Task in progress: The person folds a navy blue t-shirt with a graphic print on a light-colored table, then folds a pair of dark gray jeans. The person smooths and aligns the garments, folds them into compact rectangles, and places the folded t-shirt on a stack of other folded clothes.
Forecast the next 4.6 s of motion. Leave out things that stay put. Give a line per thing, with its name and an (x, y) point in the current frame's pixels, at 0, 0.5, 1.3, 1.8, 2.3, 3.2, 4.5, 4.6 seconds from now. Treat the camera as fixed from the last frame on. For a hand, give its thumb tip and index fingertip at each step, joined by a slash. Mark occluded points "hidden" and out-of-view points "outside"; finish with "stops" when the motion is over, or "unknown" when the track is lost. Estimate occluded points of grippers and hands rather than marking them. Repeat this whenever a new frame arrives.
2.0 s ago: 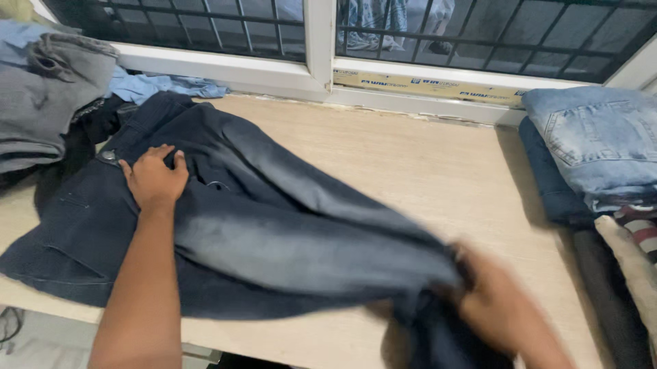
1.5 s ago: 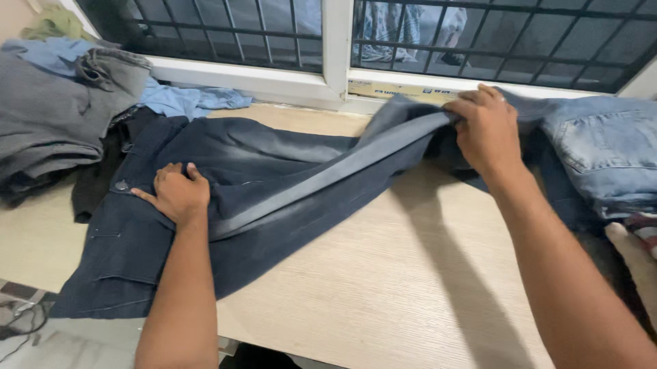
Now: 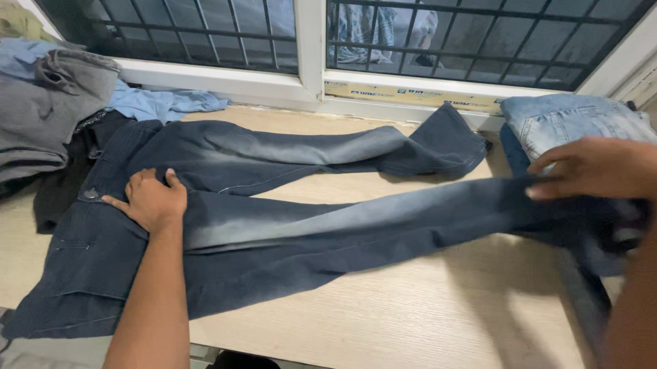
dark gray faded jeans: (267, 213) (251, 215) (254, 215) (241, 230) (246, 222) (251, 219) (257, 222) (255, 224)
left hand: (170, 173)/(154, 173) (226, 191)/(215, 181) (199, 175)/(185, 163) (153, 190)/(139, 184) (125, 162)/(108, 140) (154, 157)/(145, 155) (185, 189)/(172, 161) (185, 188)/(171, 162)
right hand: (537, 192)/(532, 170) (440, 171)/(442, 152) (433, 166)/(438, 150) (400, 168)/(420, 152) (425, 143)/(438, 134) (411, 136)/(428, 139) (432, 159)/(447, 144) (436, 155)/(448, 145)

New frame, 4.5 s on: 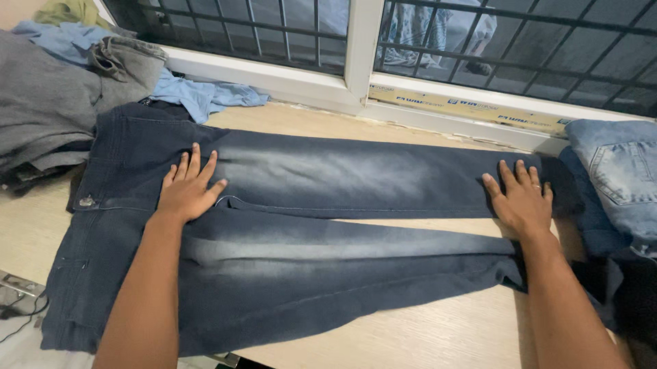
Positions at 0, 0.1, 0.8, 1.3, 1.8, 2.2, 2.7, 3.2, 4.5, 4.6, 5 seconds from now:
dark gray faded jeans: (293, 222) (291, 224) (289, 235) (282, 240) (277, 259) (261, 306) (279, 208) (288, 212) (286, 221) (286, 220) (291, 213)
left hand: (225, 180)/(214, 151) (225, 179)/(213, 152) (277, 338)/(272, 299) (194, 354)/(185, 316) (53, 351)/(57, 336) outside (147, 160)/(124, 149) (183, 197)/(169, 183) (328, 231)/(327, 220) (328, 232)/(328, 222) (343, 242)/(341, 234)
right hand: (488, 177)/(505, 161) (493, 173)/(507, 162) (364, 318)/(366, 280) (368, 290)/(375, 275) (380, 336)/(377, 290) (448, 311)/(436, 289) (380, 161)/(384, 130) (423, 186)/(429, 171) (535, 221)/(571, 212) (541, 219)/(573, 218) (571, 159)/(580, 156)

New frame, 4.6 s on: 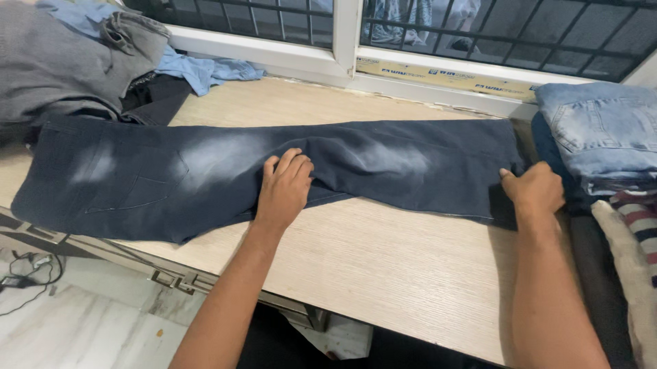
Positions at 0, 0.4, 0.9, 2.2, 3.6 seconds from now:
dark gray faded jeans: (275, 172) (279, 164) (275, 168) (262, 177) (263, 175)
left hand: (312, 178)/(312, 168) (324, 184)/(322, 176) (334, 195)/(328, 183) (187, 151)/(185, 133) (172, 140)/(167, 137)
right hand: (505, 172)/(534, 169) (530, 114)/(537, 110) (470, 131)/(487, 116) (481, 129)/(492, 118) (469, 126)/(489, 115)

